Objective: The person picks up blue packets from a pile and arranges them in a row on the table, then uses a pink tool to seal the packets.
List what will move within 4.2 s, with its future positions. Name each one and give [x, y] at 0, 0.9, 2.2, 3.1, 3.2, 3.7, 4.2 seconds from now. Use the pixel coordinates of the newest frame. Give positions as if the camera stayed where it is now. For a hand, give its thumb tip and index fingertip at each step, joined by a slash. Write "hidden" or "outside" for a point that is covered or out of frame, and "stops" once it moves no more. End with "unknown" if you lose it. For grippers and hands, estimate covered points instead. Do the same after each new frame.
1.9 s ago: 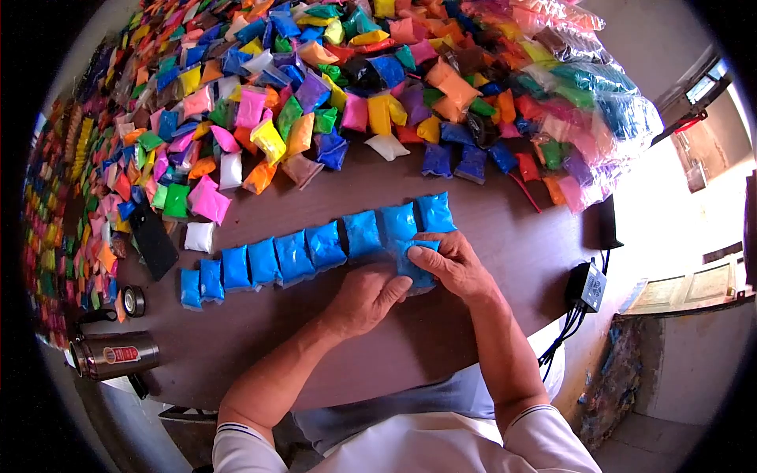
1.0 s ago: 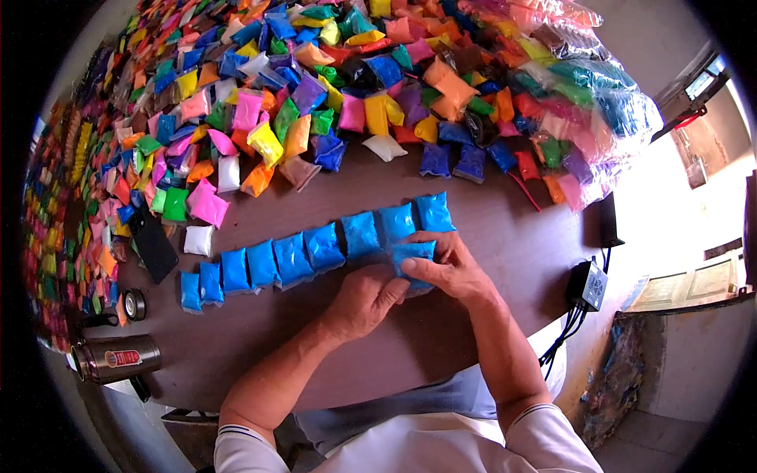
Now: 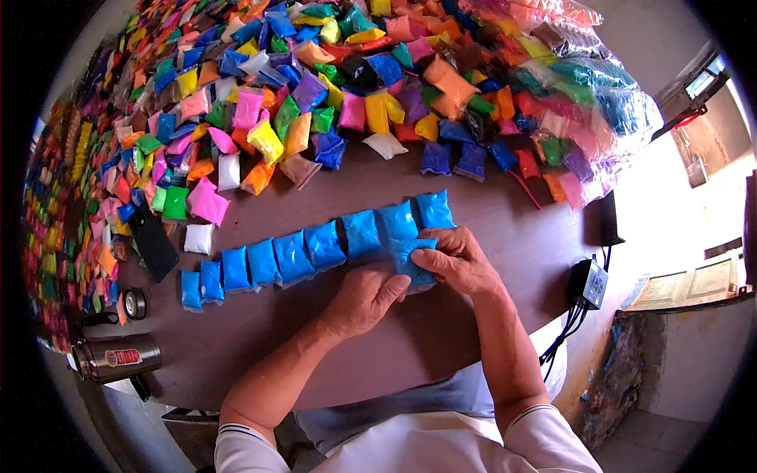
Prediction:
blue packet: [413, 261] [412, 266] [486, 212] [468, 211] stops
left hand: [406, 277]/[399, 290] [402, 275]/[400, 288] [417, 291]/[399, 292] stops
right hand: [415, 253]/[415, 260] [432, 267]/[402, 252] [490, 217]/[491, 218] [612, 392]/[608, 381] [598, 422]/[595, 411] [529, 465]/[526, 468] outside

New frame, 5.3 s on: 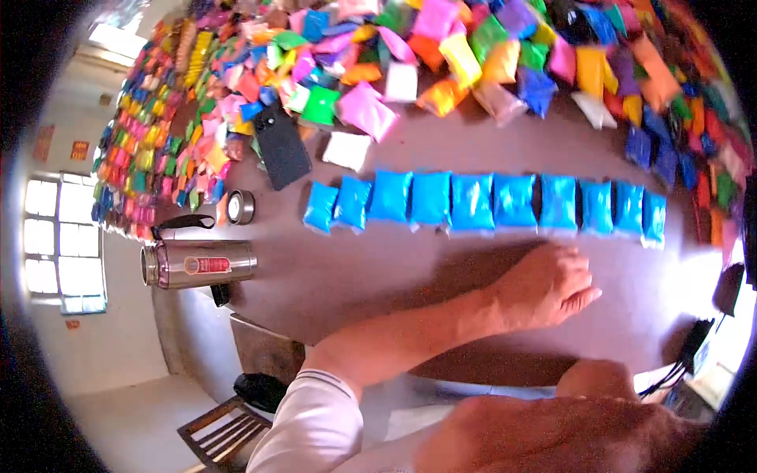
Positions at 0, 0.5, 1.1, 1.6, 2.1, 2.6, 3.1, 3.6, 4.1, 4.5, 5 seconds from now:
blue packet: [321, 206] [321, 206] [321, 206] [321, 206] [321, 206] [321, 206] [321, 206] [304, 212] stops
blue packet: [352, 202] [352, 202] [352, 202] [352, 202] [352, 202] [352, 202] [352, 202] [332, 202] stops
blue packet: [390, 196] [390, 196] [390, 196] [390, 196] [390, 196] [390, 196] [390, 196] [390, 196] [390, 196] [361, 195] [363, 198]
blue packet: [431, 199] [431, 199] [431, 199] [431, 199] [431, 199] [431, 199] [431, 199] [431, 199] [427, 193] [398, 189] [400, 196]
right hand: outside outside outside outside outside [344, 373]/[333, 347] [351, 257]/[347, 219] [350, 251]/[341, 216] [392, 279]/[404, 227] [373, 281]/[381, 221] [455, 275]/[487, 220]

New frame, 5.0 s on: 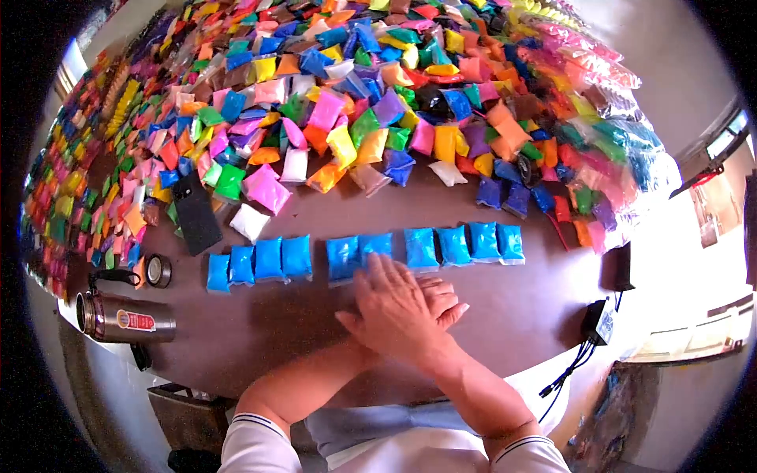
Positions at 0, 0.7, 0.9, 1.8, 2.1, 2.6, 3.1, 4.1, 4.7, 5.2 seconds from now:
blue packet: [421, 248] [409, 248] [395, 252] stops
blue packet: [453, 245] [438, 240] [424, 245] stops
blue packet: [484, 241] [484, 241] [484, 241] [455, 243] stops
blue packet: [510, 244] [510, 244] [510, 244] [480, 238] stops
left hand: [465, 310]/[444, 306] [456, 310]/[469, 288] [458, 310]/[466, 289] [468, 309]/[449, 309] [469, 310]/[451, 309] [467, 310]/[449, 312] [466, 309]/[449, 311] [459, 309]/[444, 311] [462, 307]/[445, 309] [463, 307]/[451, 309]
right hand: [347, 311]/[364, 267] [422, 275]/[437, 248] [433, 271]/[442, 245] [475, 263]/[489, 238] [488, 259]/[496, 241] [501, 255]/[501, 245] [499, 257]/[504, 244] [389, 164]/[401, 134] [340, 28]/[333, 17] [330, 39]/[333, 25]

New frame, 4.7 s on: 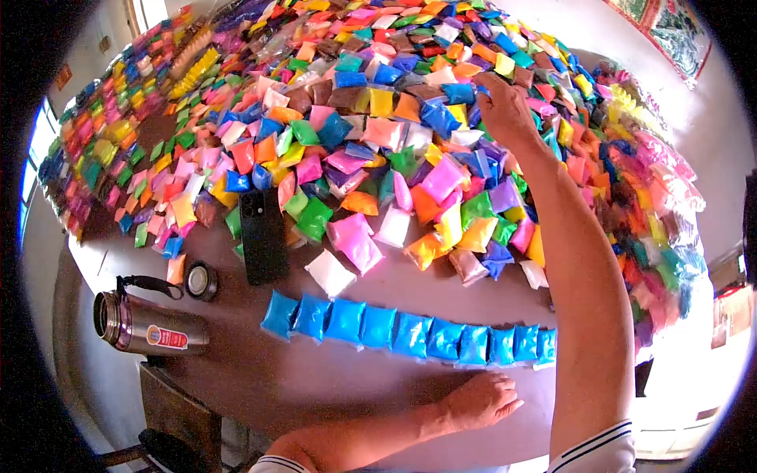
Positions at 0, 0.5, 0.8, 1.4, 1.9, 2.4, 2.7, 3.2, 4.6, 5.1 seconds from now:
blue packet: [460, 92] [458, 94] [534, 200] [535, 386] [534, 395] [526, 413] [515, 425] [507, 440] [470, 472] [451, 465]
thin pink plastic tool: [603, 341] [603, 341] [603, 341] [603, 341] [603, 341] [603, 341] [603, 341] [603, 341] [596, 339] [561, 400]
left hand: [518, 404]/[502, 403] [519, 404]/[506, 402] [516, 406]/[501, 404] [530, 404]/[522, 397] [526, 410]/[514, 402] [517, 433]/[502, 422] [506, 444]/[498, 435] [495, 459]/[489, 447] outside outside
right hand: [483, 94]/[476, 78] [460, 97]/[465, 81] [535, 190]/[538, 179] [530, 394]/[527, 378] [536, 400]/[526, 396] [533, 414]/[518, 415] [531, 427]/[515, 427] [507, 453]/[502, 439] [598, 356]/[599, 352] [567, 417]/[570, 408]

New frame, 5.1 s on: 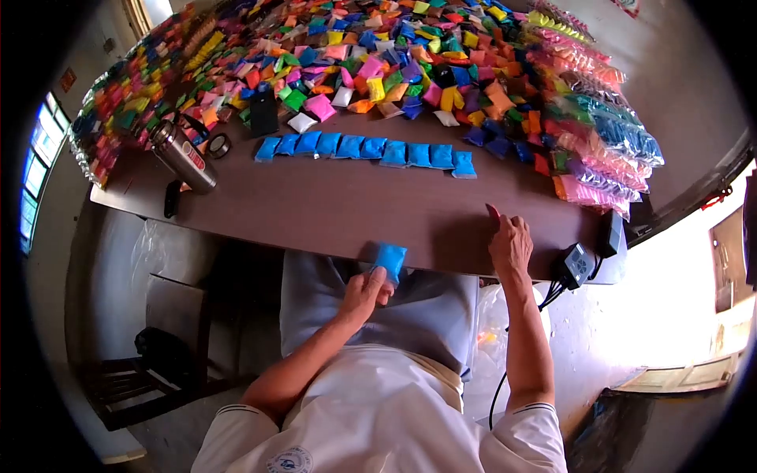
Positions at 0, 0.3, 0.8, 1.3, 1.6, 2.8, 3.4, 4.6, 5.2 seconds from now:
thin pink plastic tool: [494, 214] [454, 231] [421, 239] [414, 236] [388, 254] [395, 253] [398, 251] [389, 248] [395, 243]
right hand: [504, 228]/[504, 219] [464, 237]/[465, 232] [427, 241]/[433, 244] [420, 240]/[427, 240] [398, 254]/[405, 252] [405, 249]/[411, 251] [409, 249]/[416, 251] [400, 241]/[406, 241] [388, 247]/[407, 247]

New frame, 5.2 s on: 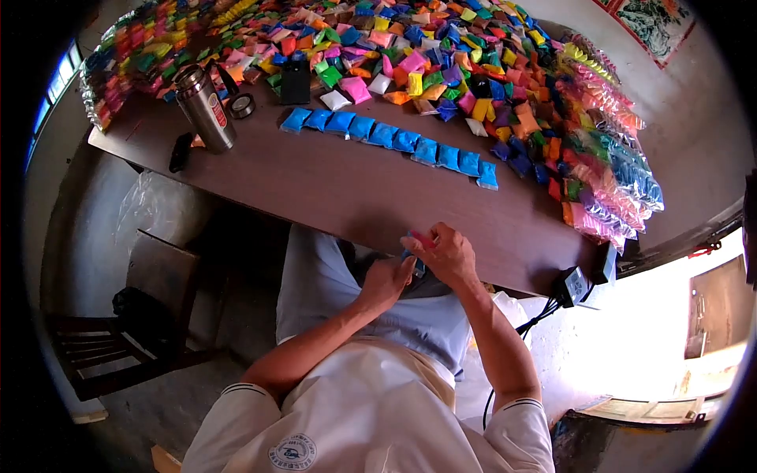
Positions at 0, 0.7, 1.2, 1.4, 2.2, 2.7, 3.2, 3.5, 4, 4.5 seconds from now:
blue packet: [414, 257] [415, 244] stops
thin pink plastic tool: [420, 239] [430, 231] [424, 243] [418, 242] [418, 239] [417, 225] [415, 231] [411, 228] [436, 223] [443, 227]
left hand: [413, 260]/[405, 280] [400, 249]/[408, 271] [406, 251]/[405, 273] [407, 251]/[406, 274] [410, 252]/[402, 276] [408, 249]/[408, 276] [409, 252]/[402, 276] [408, 251]/[405, 276] [404, 256]/[400, 280] [405, 256]/[400, 280]
right hand: [415, 241]/[431, 244] [427, 242]/[428, 242] [434, 245]/[440, 248] [426, 244]/[436, 248] [425, 240]/[435, 242] [429, 219]/[436, 219] [426, 231]/[431, 231] [423, 222]/[427, 222] [446, 227]/[453, 228] [448, 232]/[456, 234]

